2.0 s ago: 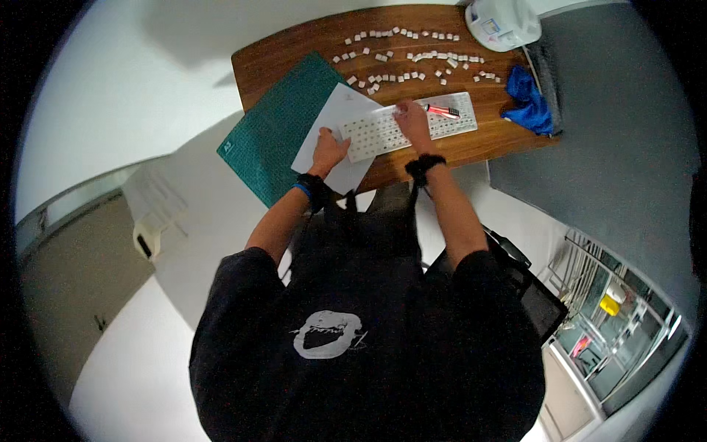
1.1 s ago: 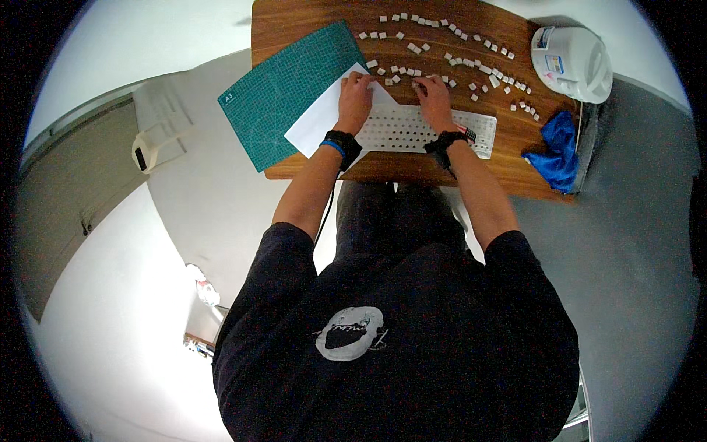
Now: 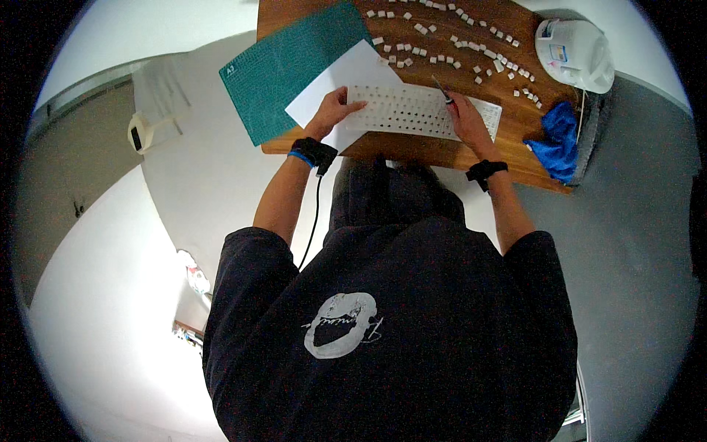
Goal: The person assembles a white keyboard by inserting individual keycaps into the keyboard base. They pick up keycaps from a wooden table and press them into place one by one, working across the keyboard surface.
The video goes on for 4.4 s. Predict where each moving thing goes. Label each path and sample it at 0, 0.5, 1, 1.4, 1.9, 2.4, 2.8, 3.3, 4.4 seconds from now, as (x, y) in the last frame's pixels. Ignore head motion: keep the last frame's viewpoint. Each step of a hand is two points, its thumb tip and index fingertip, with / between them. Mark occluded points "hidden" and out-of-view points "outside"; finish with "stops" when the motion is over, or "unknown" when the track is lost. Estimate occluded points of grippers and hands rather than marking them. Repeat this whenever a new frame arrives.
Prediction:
red and black screwdriver: (451, 102) (427, 120) (429, 118) (435, 121) (430, 116) (431, 112) (432, 113) (429, 110) (432, 107)
right hand: (451, 106)/(449, 95) (425, 121)/(419, 109) (422, 119)/(419, 107) (431, 123)/(427, 111) (426, 120)/(423, 110) (425, 118)/(422, 105) (423, 117)/(424, 106) (417, 112)/(420, 104) (426, 111)/(427, 105)

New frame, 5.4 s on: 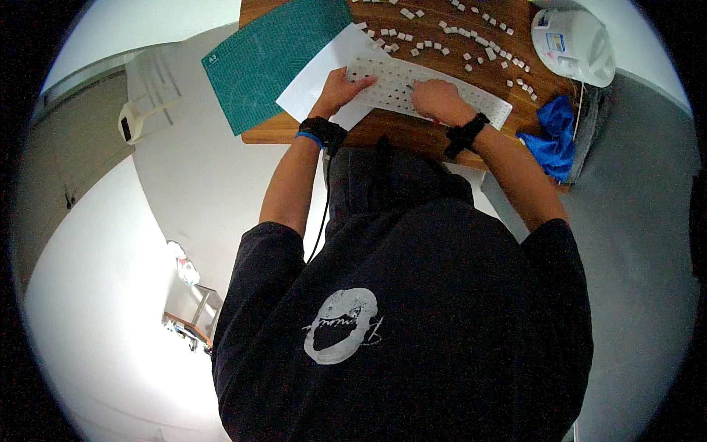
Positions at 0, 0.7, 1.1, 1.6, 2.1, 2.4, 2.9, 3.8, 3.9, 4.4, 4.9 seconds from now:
white keyboard: (428, 92) (422, 96) (420, 96) (420, 96) (420, 95) (421, 94) (420, 93) (403, 118) (401, 119) (396, 125) (391, 124)
red and black screwdriver: (423, 99) (444, 101) (446, 101) (447, 102) (437, 99) (436, 98) (452, 111) (470, 89) (470, 90) (445, 81) (445, 81)
left hand: (375, 82)/(369, 75) (370, 82)/(364, 78) (367, 82)/(361, 79) (366, 83)/(360, 79) (367, 83)/(360, 80) (368, 83)/(362, 81) (367, 82)/(361, 79) (347, 112)/(346, 104) (345, 113)/(344, 106) (337, 117)/(337, 110) (334, 114)/(341, 103)
right hand: (419, 105)/(429, 103) (430, 103)/(434, 97) (432, 101)/(434, 97) (432, 103)/(434, 97) (421, 108)/(428, 105) (426, 102)/(433, 103) (435, 106)/(443, 108) (463, 93)/(466, 77) (464, 93)/(466, 74) (395, 96)/(377, 88) (398, 79)/(394, 73)

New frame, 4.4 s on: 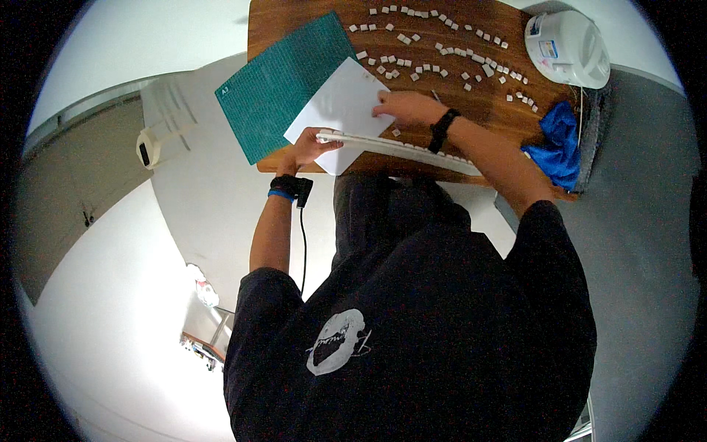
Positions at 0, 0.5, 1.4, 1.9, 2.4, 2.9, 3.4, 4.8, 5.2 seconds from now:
white keycap: (395, 133) (395, 133) (399, 124) (422, 105) (439, 94) (432, 84) hidden (429, 86) (429, 85)
left hand: (341, 146)/(341, 139) (337, 143)/(343, 132) (311, 143)/(337, 130) (368, 94)/(378, 81) (353, 82)/(353, 73) (372, 78)/(378, 71) (371, 83)/(371, 77) (398, 88)/(401, 77) (385, 113)/(387, 106)
right hand: (396, 121)/(377, 115) (397, 104)/(393, 98) (402, 130)/(398, 127) (422, 107)/(424, 99) (442, 98)/(446, 91) (432, 90)/(435, 79) (415, 89)/(417, 80) (427, 93)/(430, 80) (425, 136)/(427, 131)

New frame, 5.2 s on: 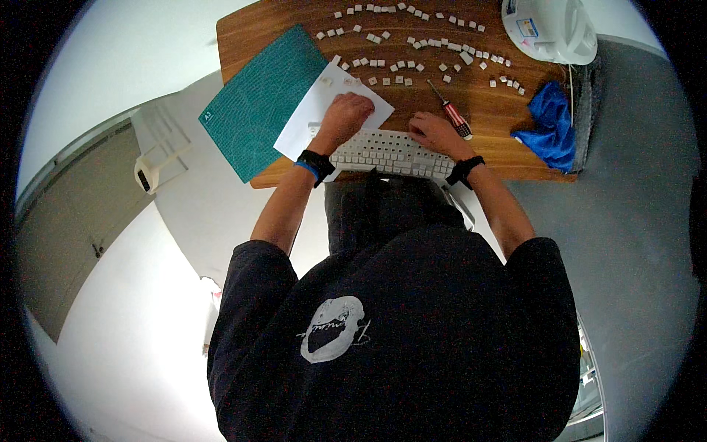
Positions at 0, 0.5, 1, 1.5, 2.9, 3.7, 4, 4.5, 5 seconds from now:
white keyboard: (386, 152) (385, 154) (376, 158) (363, 119) (333, 72) (348, 127) (359, 109) (335, 107) (329, 115)
left hand: (368, 115)/(370, 107) (369, 139)/(372, 129) (354, 143)/(352, 134) (315, 123)/(313, 118) (335, 110)/(327, 102) (345, 126)/(337, 97) (345, 128)/(344, 106) (350, 129)/(344, 108) (351, 137)/(342, 112)
right hand: (411, 132)/(413, 127) (403, 136)/(406, 130) (422, 125)/(414, 119) (405, 106)/(405, 84) (343, 105)/(342, 84) (360, 113)/(350, 97) (376, 124)/(373, 105) (362, 127)/(356, 107) (353, 130)/(355, 115)

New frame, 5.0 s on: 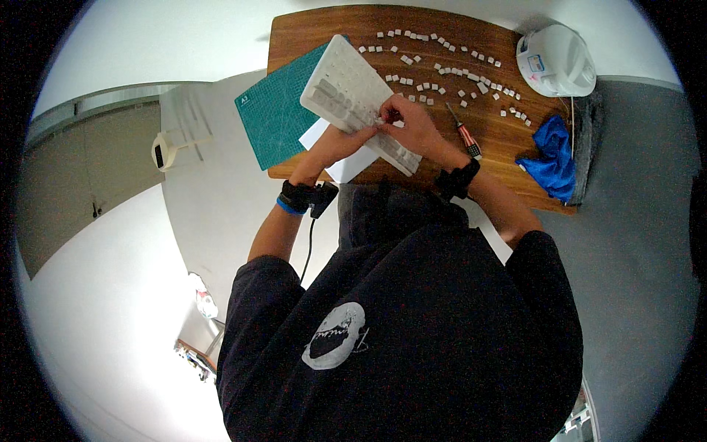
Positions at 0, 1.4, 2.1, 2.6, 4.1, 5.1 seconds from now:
white keyboard: (362, 108) (361, 111) (361, 110) (368, 110) (376, 113) (375, 115)
red and black screwdriver: (464, 133) (464, 133) (464, 133) (464, 133) (464, 133) (482, 153)
white keycap: (380, 122) (444, 104) (440, 99) hidden (441, 102) (441, 102)
white keycap: hidden hidden hidden hidden (387, 120) (471, 128)
left hand: (379, 129)/(373, 110) (364, 131)/(359, 113) (364, 133)/(359, 113) (371, 128)/(364, 109) (381, 123)/(375, 107) (374, 125)/(366, 107)
right hand: (380, 126)/(384, 114) (447, 110)/(453, 108) (441, 102)/(438, 95) (419, 108)/(416, 97) (391, 128)/(389, 114) (466, 130)/(469, 121)

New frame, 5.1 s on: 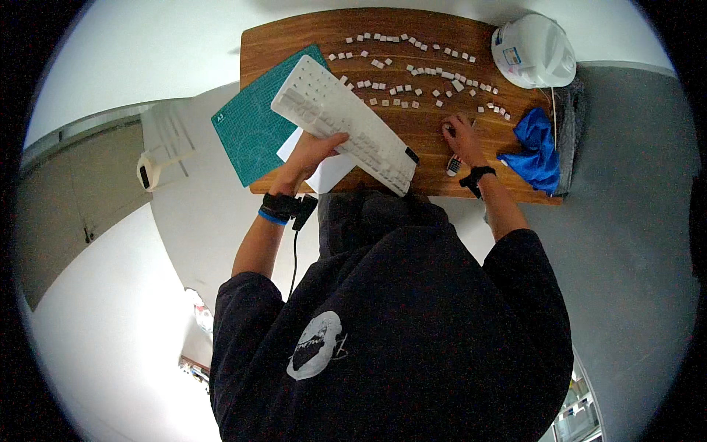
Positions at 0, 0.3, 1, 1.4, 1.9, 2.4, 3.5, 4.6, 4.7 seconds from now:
red and black screwdriver: (460, 155) (474, 150) stops
white keycap: (450, 127) (425, 109) stops
white keycap: hidden hidden hidden (364, 135) (391, 123) (435, 116) stops
left hand: (347, 137)/(339, 118) (346, 134)/(340, 118) (349, 133)/(342, 116) (352, 132)/(348, 118) (349, 130)/(346, 116) (347, 134)/(341, 119) (348, 127)/(346, 116) (350, 132)/(353, 123) (344, 131)/(346, 122)
right hand: (445, 130)/(447, 120) (425, 110)/(429, 105) (367, 145)/(363, 129) (365, 142)/(366, 128) (389, 127)/(395, 119) (437, 115)/(440, 111) (366, 143)/(365, 134) (424, 119)/(427, 115) (440, 119)/(444, 118)

